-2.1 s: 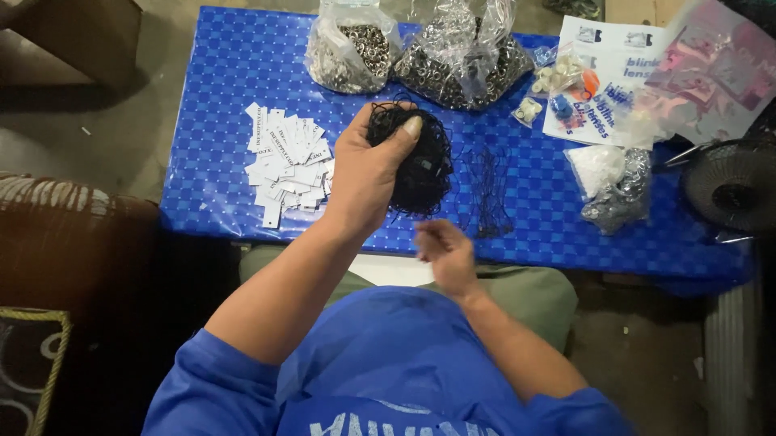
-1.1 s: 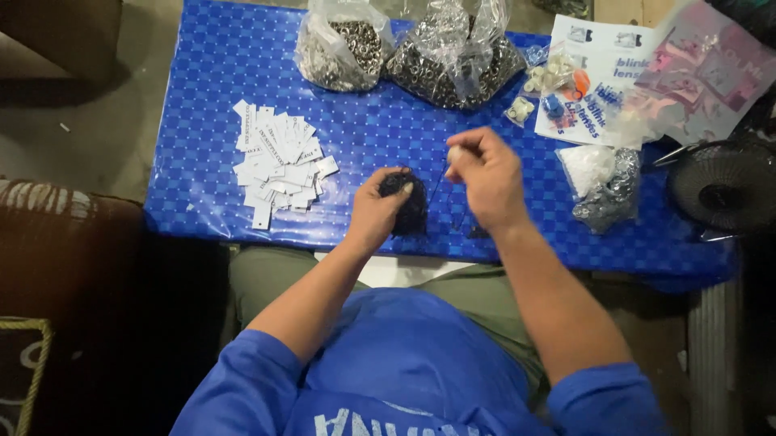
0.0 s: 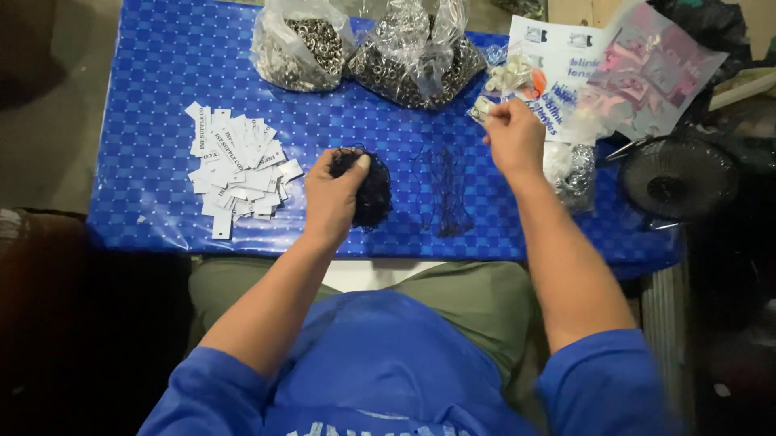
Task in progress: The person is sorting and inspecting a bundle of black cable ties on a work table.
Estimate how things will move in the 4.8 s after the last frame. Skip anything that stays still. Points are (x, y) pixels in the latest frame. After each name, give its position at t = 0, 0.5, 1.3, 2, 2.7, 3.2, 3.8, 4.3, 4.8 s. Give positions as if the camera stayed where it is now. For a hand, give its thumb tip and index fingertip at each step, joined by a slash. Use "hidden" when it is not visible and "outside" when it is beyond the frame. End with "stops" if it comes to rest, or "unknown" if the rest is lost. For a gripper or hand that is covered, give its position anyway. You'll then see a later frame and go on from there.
bundle of black cable ties: (364, 188) (360, 171) (366, 169) (336, 174) (334, 159) (362, 137) (342, 146) (388, 204) (390, 207)
single black cable tie: (483, 151) (483, 191) (486, 189) hidden hidden hidden hidden hidden hidden
single black cable tie: hidden hidden hidden hidden hidden hidden hidden (393, 212) (421, 217)
left hand: (365, 160)/(359, 154) (360, 138)/(350, 133) (368, 129)/(358, 123) (327, 135)/(320, 133) (334, 121)/(324, 116) (366, 93)/(357, 88) (343, 106)/(335, 105) (400, 210)/(390, 169) (401, 199)/(397, 196)
right hand: (491, 124)/(490, 119) (477, 220)/(479, 219) (393, 215)/(388, 214) (414, 223)/(412, 222) (378, 217)/(378, 182) (383, 209)/(375, 210) (433, 228)/(425, 228) (411, 192)/(409, 194) (437, 184)/(434, 186)

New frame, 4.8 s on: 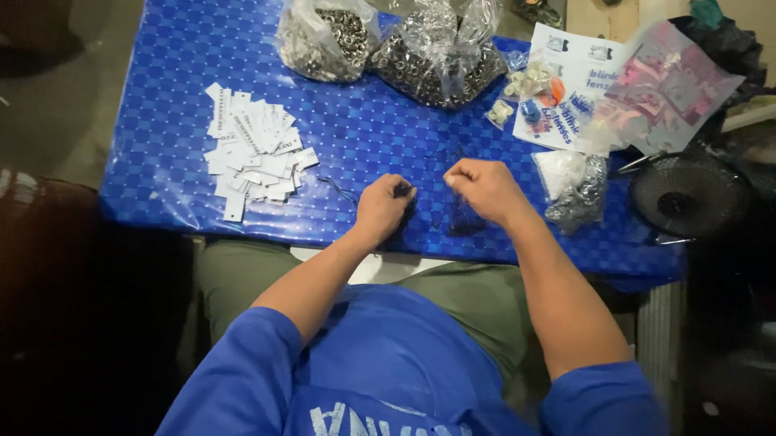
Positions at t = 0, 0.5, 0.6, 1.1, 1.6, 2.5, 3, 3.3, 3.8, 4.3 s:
bundle of black cable ties: (401, 200) (409, 184) (410, 184) (400, 199) (423, 177) (389, 138) (384, 193) (396, 209) (395, 205) (390, 208)
single black cable tie: (446, 203) (505, 174) (493, 194) (484, 194) (500, 194) hidden hidden hidden hidden hidden
single black cable tie: hidden hidden hidden hidden hidden (415, 216) (421, 212) (430, 198) (464, 185) (499, 168)
left hand: (413, 193)/(409, 190) (417, 164)/(411, 154) (416, 163)/(409, 153) (404, 176)/(398, 169) (428, 145)/(420, 135) (385, 91)/(379, 84) (391, 187)/(387, 164) (409, 213)/(404, 207) (405, 210)/(400, 202) (395, 215)/(389, 212)
right hand: (452, 180)/(448, 182) (520, 137)/(518, 132) (509, 168)/(503, 173) (477, 221)/(481, 218) (401, 215)/(397, 214) (412, 226)/(404, 236) (430, 199)/(425, 205) (437, 166)/(433, 174) (479, 155)/(470, 147) (509, 134)/(507, 131)

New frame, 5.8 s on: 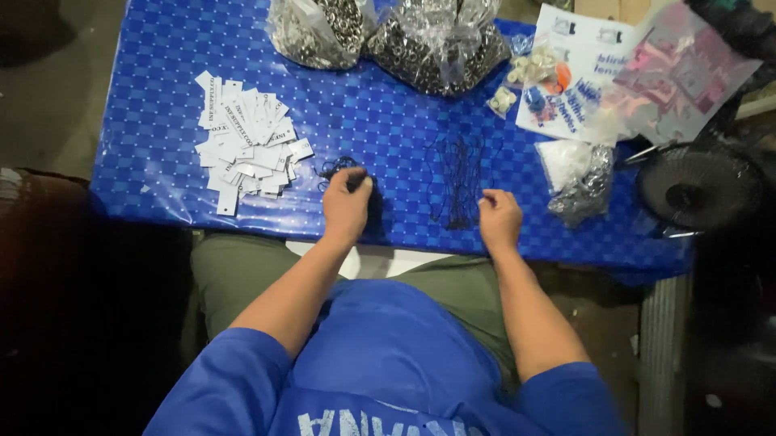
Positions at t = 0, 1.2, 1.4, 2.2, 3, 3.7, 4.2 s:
bundle of black cable ties: (356, 194) (377, 165) (374, 161) (358, 175) (353, 199) (371, 207) (370, 206)
single black cable tie: hidden (383, 213) (381, 214) (407, 227) (407, 197) (475, 200) (479, 207)
left hand: (368, 181)/(363, 172) (374, 137)/(368, 122) (366, 131)/(358, 115) (366, 156)/(361, 144) (413, 208)/(414, 203) (384, 191)/(389, 190) (381, 191)/(384, 187)
right hand: (484, 200)/(485, 194) (392, 223)/(393, 227) (395, 224)/(392, 226) (415, 229)/(414, 230) (407, 188)/(406, 187) (479, 189)/(477, 186) (488, 198)/(482, 195)

